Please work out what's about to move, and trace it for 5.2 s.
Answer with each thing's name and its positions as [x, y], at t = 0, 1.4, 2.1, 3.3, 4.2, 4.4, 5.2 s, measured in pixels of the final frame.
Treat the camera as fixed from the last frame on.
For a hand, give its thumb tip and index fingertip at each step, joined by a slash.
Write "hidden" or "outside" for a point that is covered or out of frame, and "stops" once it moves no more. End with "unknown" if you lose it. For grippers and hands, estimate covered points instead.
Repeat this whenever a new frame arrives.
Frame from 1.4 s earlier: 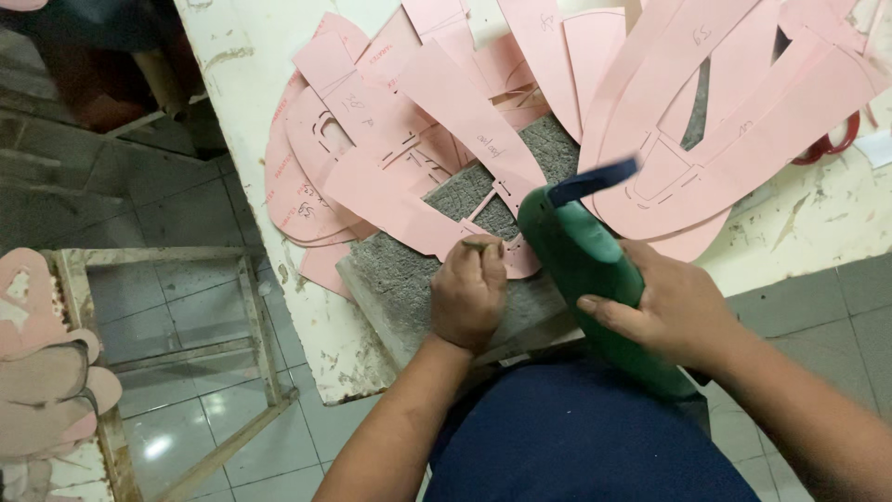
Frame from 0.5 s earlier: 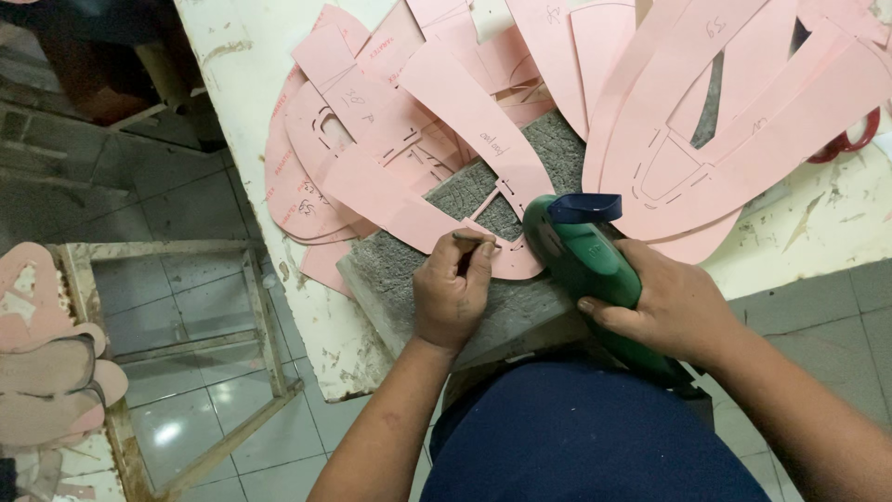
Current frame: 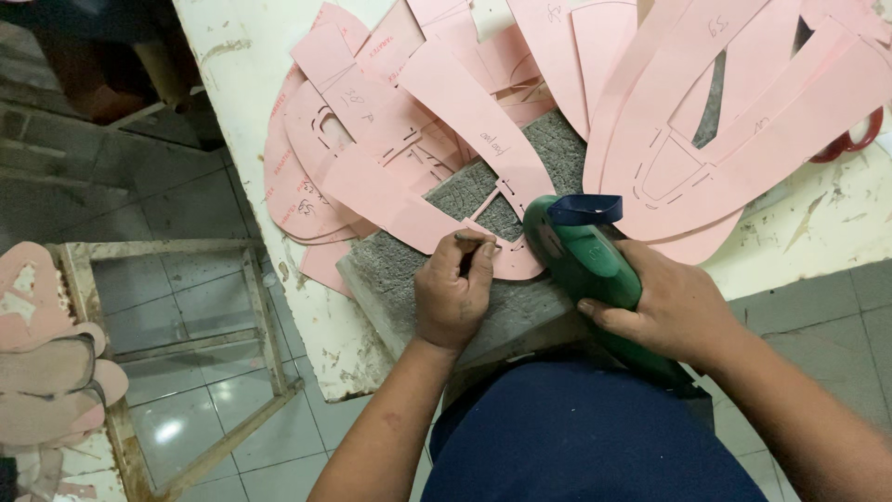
green plastic shoe last with blue loop: [599, 286] [601, 282] [599, 286] [598, 288] [581, 273] stops
thin metal hole punch: [474, 240] [454, 238] [454, 240] [463, 236] [454, 232] stops
left hand: [490, 244]/[485, 237] [469, 238]/[470, 231] [469, 241]/[468, 235] [480, 239]/[475, 234] [476, 233]/[473, 232] [463, 231]/[461, 228] [469, 229]/[459, 226]
right hand: [584, 311]/[612, 253] [585, 303]/[612, 249] [584, 314]/[607, 253] [581, 319]/[607, 254] [567, 298]/[594, 241] [566, 299]/[599, 249] [566, 302]/[597, 248]

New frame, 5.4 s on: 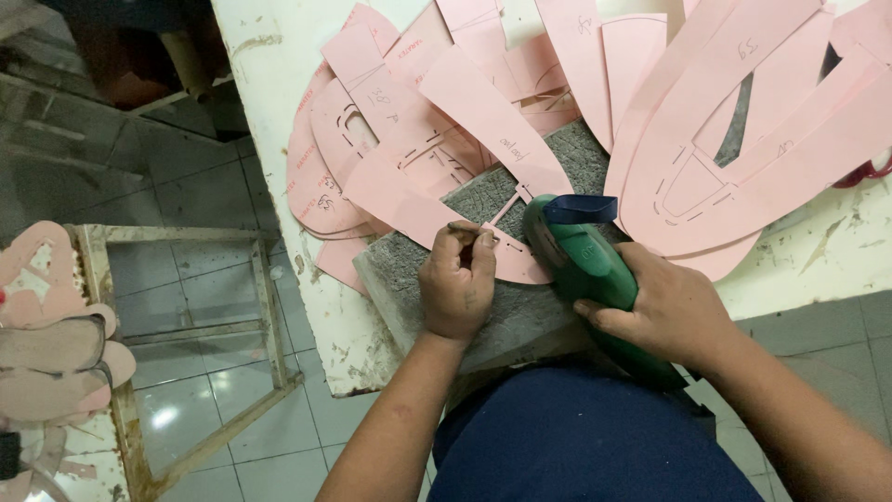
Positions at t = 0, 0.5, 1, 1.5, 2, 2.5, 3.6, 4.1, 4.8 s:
green plastic shoe last with blue loop: [596, 286] [581, 290] [589, 268] [584, 267] [586, 268] [596, 263] [612, 251] stops
thin metal hole punch: [468, 231] [463, 235] [458, 239] [447, 225] [451, 223] [453, 224] [447, 222] [454, 224] [456, 225]
left hand: [487, 233]/[477, 230] [509, 249]/[501, 240] [482, 238]/[483, 234] [468, 227]/[461, 220] [471, 228]/[461, 220] [471, 228]/[463, 221] [466, 226]/[459, 221] [470, 225]/[465, 222] [473, 228]/[471, 224]
right hand: [578, 311]/[611, 261] [585, 359]/[596, 275] [574, 290]/[613, 260] [567, 290]/[608, 260] [570, 293]/[607, 255] [583, 281]/[610, 247] [615, 256]/[619, 243] stops

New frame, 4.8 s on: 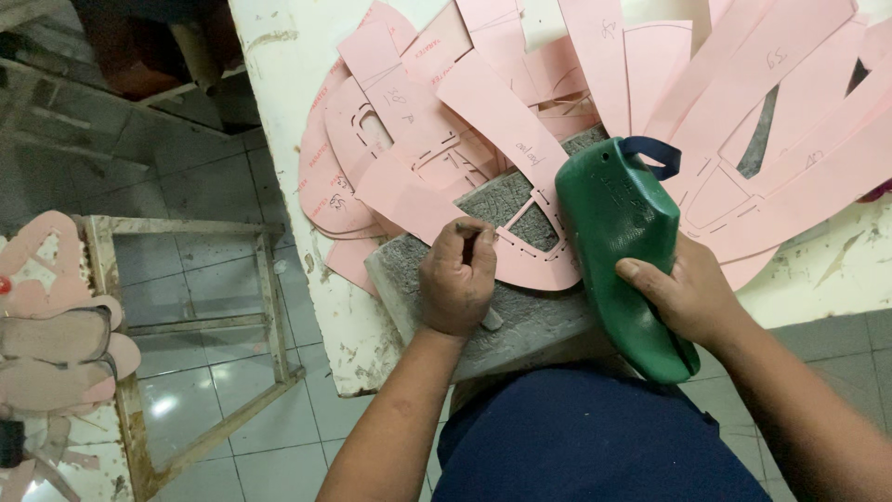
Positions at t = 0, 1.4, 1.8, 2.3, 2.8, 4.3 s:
green plastic shoe last with blue loop: [623, 257] [604, 250] [602, 248] [603, 250] [600, 250] [592, 266]
right hand: [625, 265]/[628, 252] [600, 259]/[612, 230] [599, 259]/[611, 229] [598, 258]/[613, 230] [595, 259]/[609, 234] [578, 281]/[616, 258]

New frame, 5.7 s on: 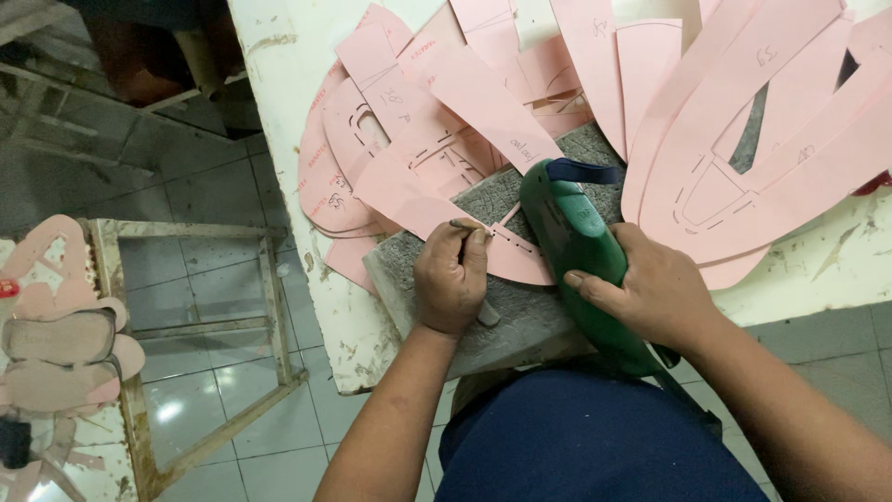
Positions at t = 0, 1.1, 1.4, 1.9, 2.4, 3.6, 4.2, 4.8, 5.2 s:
green plastic shoe last with blue loop: [587, 265] [597, 259] [613, 253] [613, 250] [614, 251] [582, 256] [592, 259] [592, 260] [552, 254]
left hand: [479, 230]/[479, 230] [483, 237]/[482, 234] [472, 231]/[473, 229] [481, 227]/[475, 224] [486, 228]/[480, 226] [485, 232]/[482, 231] [485, 230]/[480, 226] [487, 231]/[483, 228] [496, 237]/[494, 229]
right hand: [573, 281]/[610, 259] [594, 278]/[615, 243] [610, 266]/[620, 229] [613, 260]/[622, 227] [614, 263]/[624, 228] [573, 272]/[596, 244] [591, 275]/[607, 236] [588, 274]/[605, 240] [561, 318]/[557, 240]

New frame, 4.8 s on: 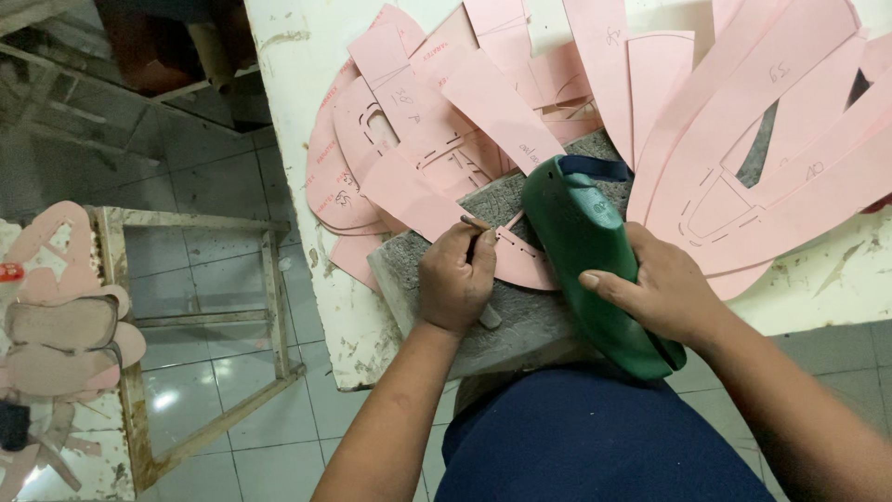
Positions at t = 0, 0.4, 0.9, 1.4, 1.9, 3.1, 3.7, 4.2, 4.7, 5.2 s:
green plastic shoe last with blue loop: [592, 265] [553, 258] [630, 257] [639, 253] [639, 256] [640, 255] [596, 245] [633, 255] stops
thin metal hole punch: [475, 223] [471, 225] [465, 228] [501, 199] [513, 186] [517, 184] stops
left hand: [489, 232]/[486, 230] [498, 238]/[497, 231] [477, 233]/[481, 232] [521, 207]/[517, 203] [531, 188]/[526, 185] [533, 187]/[527, 185] [555, 214]/[552, 191] [530, 190]/[530, 187] stops
right hand: [588, 279]/[606, 246] [559, 321]/[559, 243] [623, 271]/[650, 241] [632, 270]/[652, 242] [640, 272]/[653, 236] [642, 270]/[651, 234] [595, 280]/[615, 229] [622, 267]/[649, 233] stops

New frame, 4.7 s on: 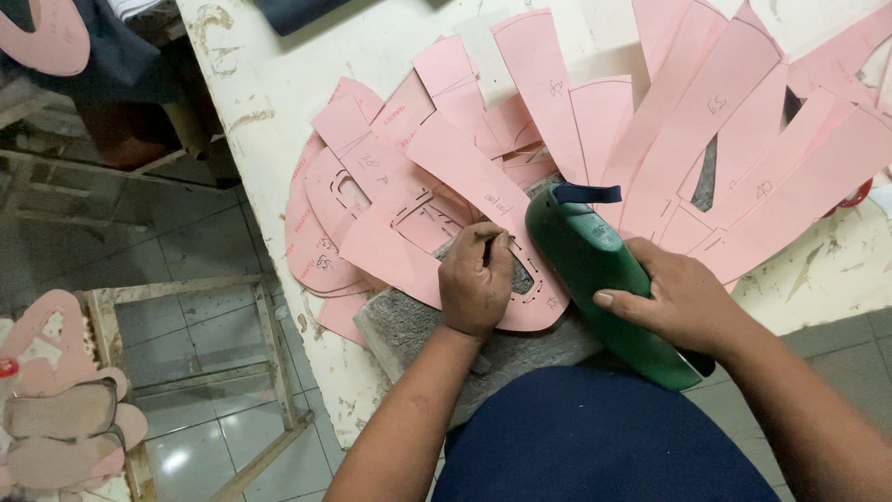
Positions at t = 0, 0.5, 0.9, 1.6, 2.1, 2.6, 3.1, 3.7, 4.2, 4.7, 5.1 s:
green plastic shoe last with blue loop: [608, 283] [608, 283] [608, 282] [614, 267] [613, 270] [613, 270] [614, 270] [582, 285] [598, 273] [603, 270] [602, 267]
left hand: [504, 236]/[499, 232] [504, 235]/[499, 231] [512, 235]/[511, 232] [493, 230]/[496, 232] [506, 233]/[503, 227] [510, 233]/[504, 227] [511, 234]/[504, 227] [525, 249]/[519, 227] [498, 233]/[496, 227] [503, 234]/[498, 229] [506, 232]/[501, 227]
right hand: [600, 300]/[623, 252] [599, 301]/[622, 256] [599, 299]/[623, 256] [602, 280]/[630, 255] [612, 288]/[621, 235] [611, 288]/[622, 239] [612, 290]/[622, 235] [593, 364]/[589, 275] [592, 291]/[616, 251] [605, 287]/[608, 238] [606, 283]/[606, 235]

